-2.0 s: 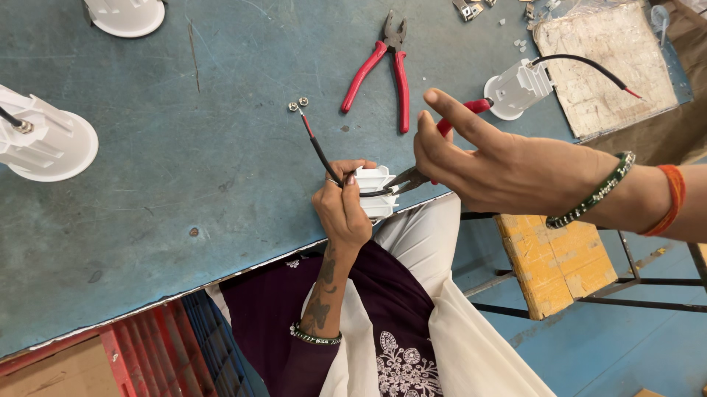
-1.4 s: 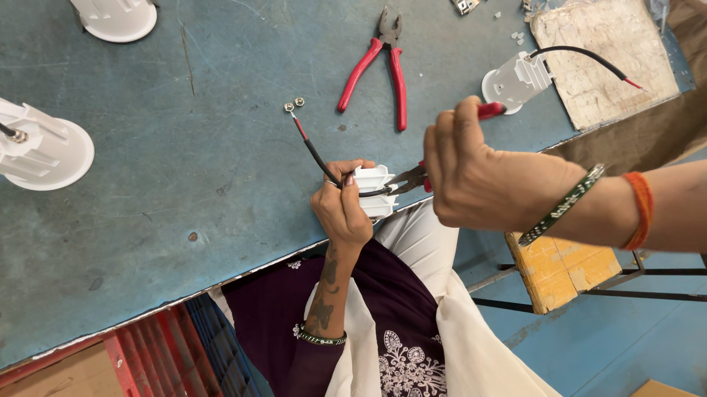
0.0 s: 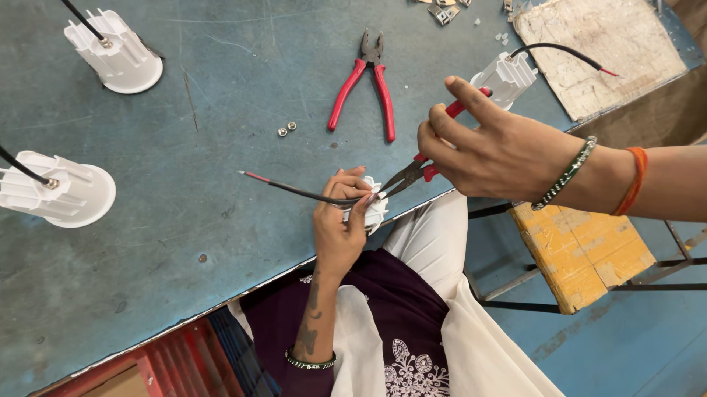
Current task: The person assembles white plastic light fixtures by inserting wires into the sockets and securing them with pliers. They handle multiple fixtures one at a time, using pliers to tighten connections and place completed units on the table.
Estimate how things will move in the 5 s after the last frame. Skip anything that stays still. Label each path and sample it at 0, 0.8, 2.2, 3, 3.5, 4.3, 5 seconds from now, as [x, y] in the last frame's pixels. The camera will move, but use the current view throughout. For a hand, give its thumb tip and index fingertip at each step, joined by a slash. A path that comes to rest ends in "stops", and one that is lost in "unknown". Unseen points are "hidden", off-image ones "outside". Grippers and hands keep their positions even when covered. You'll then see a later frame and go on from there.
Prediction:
white plastic light fixture with black cable: [370, 205] [373, 207] [260, 219] [342, 198] stops
red-handled needle-nose pliers: [419, 168] [406, 172] [392, 169] [394, 165] [415, 172] [372, 150] [349, 156]
left hand: [371, 193]/[369, 196] [365, 192]/[366, 196] [219, 201]/[238, 179] [330, 180]/[327, 183] [327, 181]/[329, 187] stops
right hand: [458, 151]/[459, 139] [438, 152]/[411, 123] [402, 182]/[411, 161] [400, 176]/[412, 157] [424, 192]/[423, 177] [404, 128]/[387, 113] [387, 121]/[382, 119]

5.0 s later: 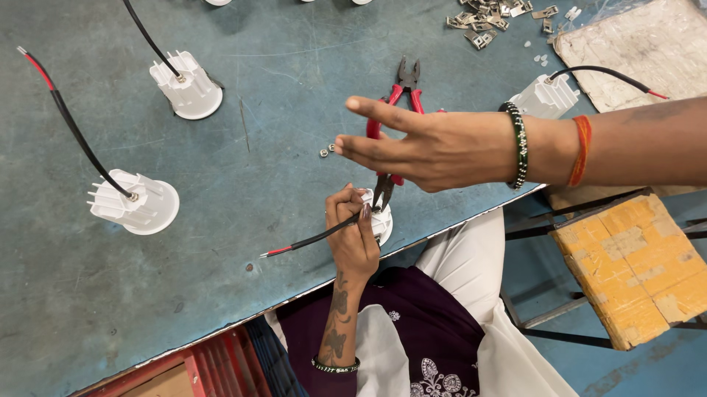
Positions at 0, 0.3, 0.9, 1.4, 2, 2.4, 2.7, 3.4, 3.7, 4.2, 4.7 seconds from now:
red-handled needle-nose pliers: [387, 179] [383, 183] [382, 189] [383, 172] [387, 192] [386, 196] [389, 193] [409, 188] [398, 182] [384, 188] [407, 189]
right hand: [425, 145]/[420, 144] [412, 150]/[412, 143] [413, 149]/[402, 137] [406, 172]/[400, 147] [427, 154]/[411, 139] [416, 162]/[420, 143] [413, 172]/[410, 142] [443, 183]/[441, 155] [434, 154]/[429, 143] [408, 159]/[404, 138] [439, 192]/[438, 171]

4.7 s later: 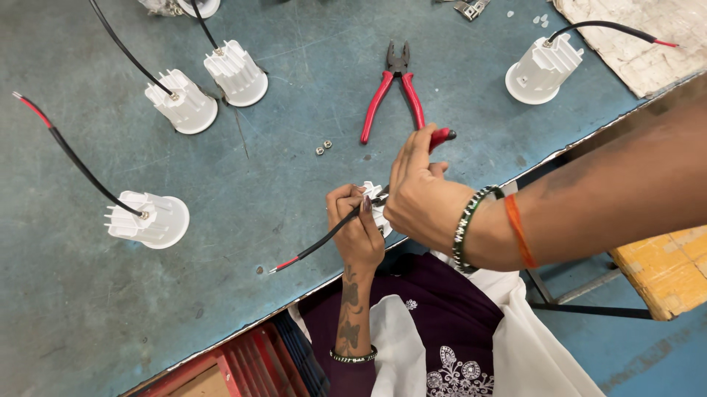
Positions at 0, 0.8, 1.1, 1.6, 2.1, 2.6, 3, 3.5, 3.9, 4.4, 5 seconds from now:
red-handled needle-nose pliers: [404, 176] [377, 187] [373, 189] [381, 175] [387, 156] [394, 184] [400, 176] [398, 170] [387, 175] [376, 183] [387, 172]
right hand: [437, 176]/[433, 154] [400, 139]/[393, 125] [383, 127]/[366, 127] [414, 142]/[416, 125] [411, 164]/[403, 143] [442, 168]/[440, 151] [451, 174]/[455, 154] [440, 169]/[446, 144] [434, 174]/[442, 154] [431, 169]/[435, 159] [432, 138]/[431, 132]

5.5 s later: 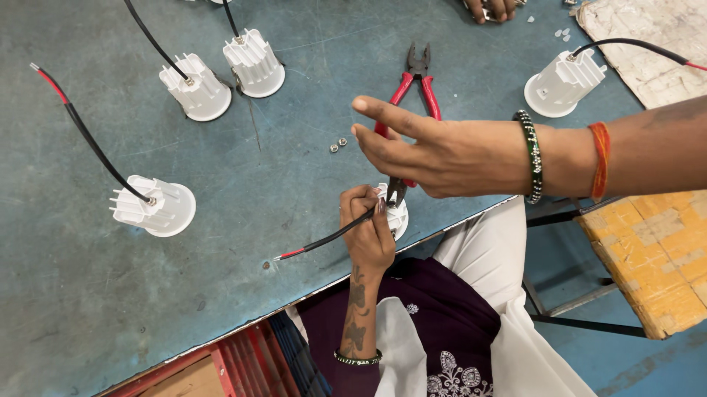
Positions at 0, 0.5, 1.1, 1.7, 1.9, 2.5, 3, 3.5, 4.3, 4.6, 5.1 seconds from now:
red-handled needle-nose pliers: [398, 180] [394, 191] [405, 187] [400, 178] [396, 188] [395, 189] [406, 173] [400, 175] [395, 190] [397, 173] [427, 185]
right hand: [439, 137]/[429, 130] [422, 155]/[424, 130] [445, 170]/[455, 140] [447, 148]/[437, 127] [427, 148]/[408, 127] [429, 156]/[414, 132] [459, 152]/[459, 142] [446, 153]/[429, 138] [429, 156]/[409, 135] [442, 145]/[423, 132] [458, 213]/[469, 185]

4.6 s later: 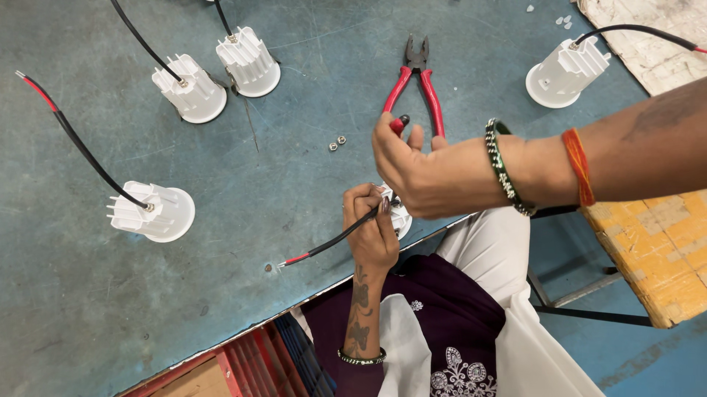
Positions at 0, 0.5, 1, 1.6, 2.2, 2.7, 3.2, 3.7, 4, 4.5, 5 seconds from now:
white plastic light fixture with black cable: [397, 214] [396, 213] [396, 213] [396, 215] [392, 214] [395, 213] [396, 215] [396, 220] [396, 215] [375, 213] [335, 221]
red-handled needle-nose pliers: [399, 171] [430, 182] [400, 188] [393, 188] [418, 181] [401, 187] [401, 186] [392, 176] [410, 180] [454, 158] [433, 164]
left hand: [383, 199]/[382, 204] [385, 198]/[382, 203] [380, 197]/[378, 197] [381, 199]/[379, 203] [381, 199]/[379, 205] [378, 196]/[376, 199] [378, 198]/[377, 202] [380, 201]/[378, 205] [380, 202]/[379, 206] [338, 204]/[344, 206] [300, 214]/[312, 193]
right hand: [445, 141]/[424, 128] [462, 209]/[473, 181] [434, 148]/[410, 128] [434, 149]/[434, 135] [462, 191]/[465, 156] [430, 164]/[411, 132] [422, 163]/[400, 134] [426, 137]/[415, 135] [450, 130]/[439, 125] [489, 169]/[473, 170] [458, 173]/[452, 163]

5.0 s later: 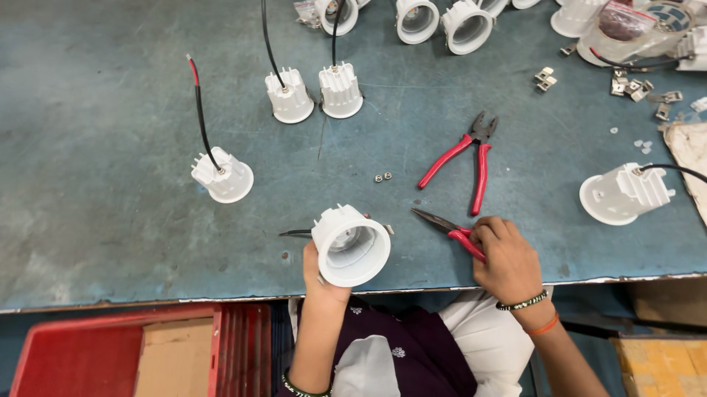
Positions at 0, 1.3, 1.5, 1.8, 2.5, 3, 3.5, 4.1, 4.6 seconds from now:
white plastic light fixture with black cable: [351, 246] [412, 253] [403, 247] [406, 251] [368, 236] [394, 245] [395, 246] [360, 229] [336, 222]
red-handled needle-nose pliers: [458, 233] [456, 234] [456, 234] [456, 234] [456, 234] [456, 234] [456, 234] [476, 239] [457, 263]
left hand: [325, 228]/[342, 215] [409, 249]/[405, 235] [414, 274]/[375, 221] [424, 276]/[387, 223] [387, 256]/[348, 209] [418, 264]/[394, 239] [417, 266]/[392, 242] [364, 237]/[360, 220] [315, 226]/[335, 205]
right hand: [478, 250]/[475, 238] [399, 275]/[419, 228] [408, 271]/[425, 226] [411, 283]/[428, 226] [451, 259]/[471, 239] [457, 250]/[472, 230] [461, 248]/[474, 230] [487, 249]/[495, 240] [469, 281]/[472, 264]

